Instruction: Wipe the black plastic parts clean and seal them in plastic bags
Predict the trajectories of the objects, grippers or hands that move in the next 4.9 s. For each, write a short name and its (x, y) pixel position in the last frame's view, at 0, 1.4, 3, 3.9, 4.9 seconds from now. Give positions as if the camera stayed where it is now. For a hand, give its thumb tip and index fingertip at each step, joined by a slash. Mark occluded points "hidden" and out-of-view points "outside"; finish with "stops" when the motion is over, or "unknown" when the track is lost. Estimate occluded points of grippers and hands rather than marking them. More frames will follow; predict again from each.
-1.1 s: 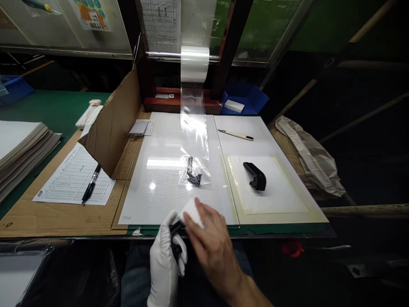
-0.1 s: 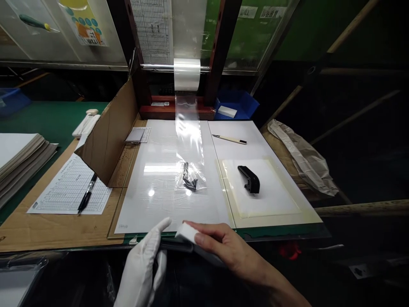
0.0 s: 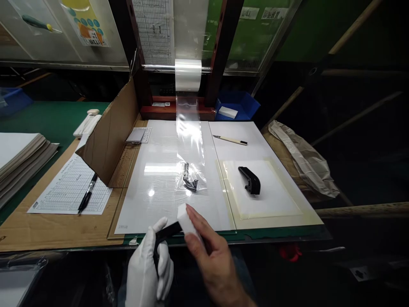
white wiping pad: (187, 221) (191, 218) (163, 235) (146, 179) (146, 174)
black plastic handle: (165, 233) (169, 251) (154, 265) (137, 261) (329, 222)
left hand: (159, 225)/(171, 226) (174, 244)/(181, 244) (173, 242)/(173, 231) (147, 252)/(146, 230) (386, 211)/(359, 221)
right hand: (186, 236)/(183, 213) (191, 238)/(177, 223) (164, 257)/(151, 241) (135, 196)/(134, 181) (278, 233)/(275, 231)

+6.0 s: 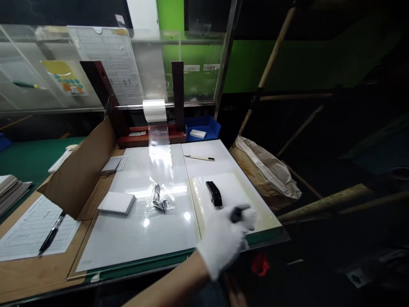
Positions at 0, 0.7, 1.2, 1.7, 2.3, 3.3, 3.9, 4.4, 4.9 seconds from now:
black plastic handle: (238, 214) (150, 185) (155, 184) (155, 184) (153, 202) stops
black plastic handle: (157, 200) (157, 200) (157, 200) (157, 200) (151, 226) (144, 219) (144, 219) (144, 219) (147, 223)
cream craft knife: (199, 158) (199, 158) (199, 158) (199, 158) (197, 158) (157, 163) (197, 167) stops
clear plastic wrapping sheet: (160, 185) (160, 185) (160, 188) (157, 195) (159, 209) (157, 215) (158, 211) (152, 207) (150, 212)
left hand: (254, 207)/(251, 209) (148, 221)/(153, 214) (146, 210)/(147, 211) (137, 216)/(139, 222) (155, 206)/(159, 189) (152, 174)/(151, 155) (152, 175)/(150, 157) (147, 173)/(153, 171) (137, 224)/(145, 225)
right hand: (230, 282)/(228, 273) (150, 180)/(150, 178) (158, 171)/(159, 168) (165, 216)/(163, 219) (189, 161)/(190, 159) (155, 161)/(153, 164) (160, 167)/(165, 168) (158, 166)/(159, 169) (162, 217)/(154, 221)

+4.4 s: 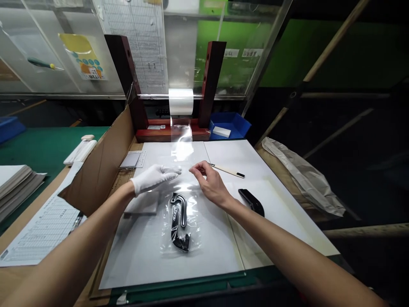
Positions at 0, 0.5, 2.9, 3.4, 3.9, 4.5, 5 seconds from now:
black plastic handle: (251, 202) (251, 202) (251, 202) (251, 202) (257, 209) (240, 227) (158, 296)
clear plastic wrapping sheet: (181, 215) (184, 230) hidden hidden hidden hidden hidden
left hand: (180, 176)/(182, 172) (175, 243)/(183, 244) unknown
right hand: (194, 169)/(193, 172) (202, 234)/(194, 240) unknown

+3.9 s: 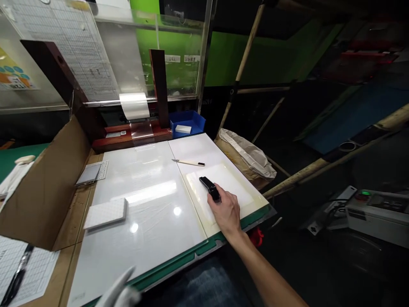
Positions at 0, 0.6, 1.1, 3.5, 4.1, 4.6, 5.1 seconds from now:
white wiping pad: (105, 213) (105, 213) (105, 213) outside (149, 261) (143, 275) (143, 246)
black plastic handle: (210, 188) (186, 208) (133, 280) hidden outside outside (126, 298)
left hand: (162, 250)/(162, 237) (194, 204)/(197, 218) (89, 300)/outside unknown
right hand: (210, 193)/(214, 183) (227, 212)/(224, 215) (145, 260)/(152, 277) outside/(115, 304) (137, 287)/(127, 279) (136, 280)/(127, 271) (126, 292)/(110, 288)

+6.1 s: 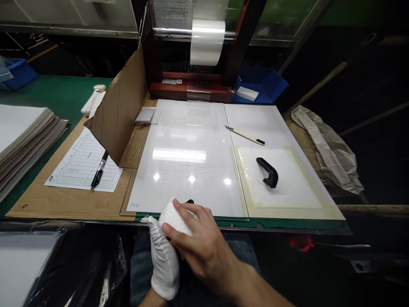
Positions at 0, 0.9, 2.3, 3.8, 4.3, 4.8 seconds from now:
white wiping pad: (174, 218) (210, 203) (192, 211) (187, 217) (181, 211) (178, 205)
black plastic handle: (189, 204) (180, 214) hidden (177, 234) (166, 232) (168, 234)
left hand: (153, 215)/(175, 203) (168, 211)/(180, 205) unknown
right hand: (183, 227)/(170, 216) (211, 207)/(208, 187) (204, 214)/(189, 203) (196, 244)/(181, 227) (184, 234)/(167, 222) (179, 225)/(167, 210)

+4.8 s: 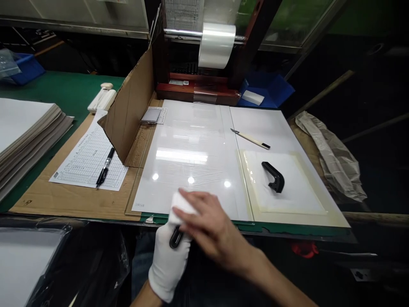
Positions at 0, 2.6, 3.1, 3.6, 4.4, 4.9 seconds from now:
white wiping pad: (181, 207) (162, 148) stops
black plastic handle: (176, 237) (374, 238) (172, 182) (168, 195) (208, 169) (208, 169)
roll of clear plastic film: (216, 46) (216, 46) (216, 46) (219, 42) (251, 26) (228, 44)
left hand: (192, 224)/(191, 219) outside/(401, 234) (183, 178)/(180, 166) (179, 171)/(173, 187) (208, 201)/(216, 191) (205, 152)/(201, 163)

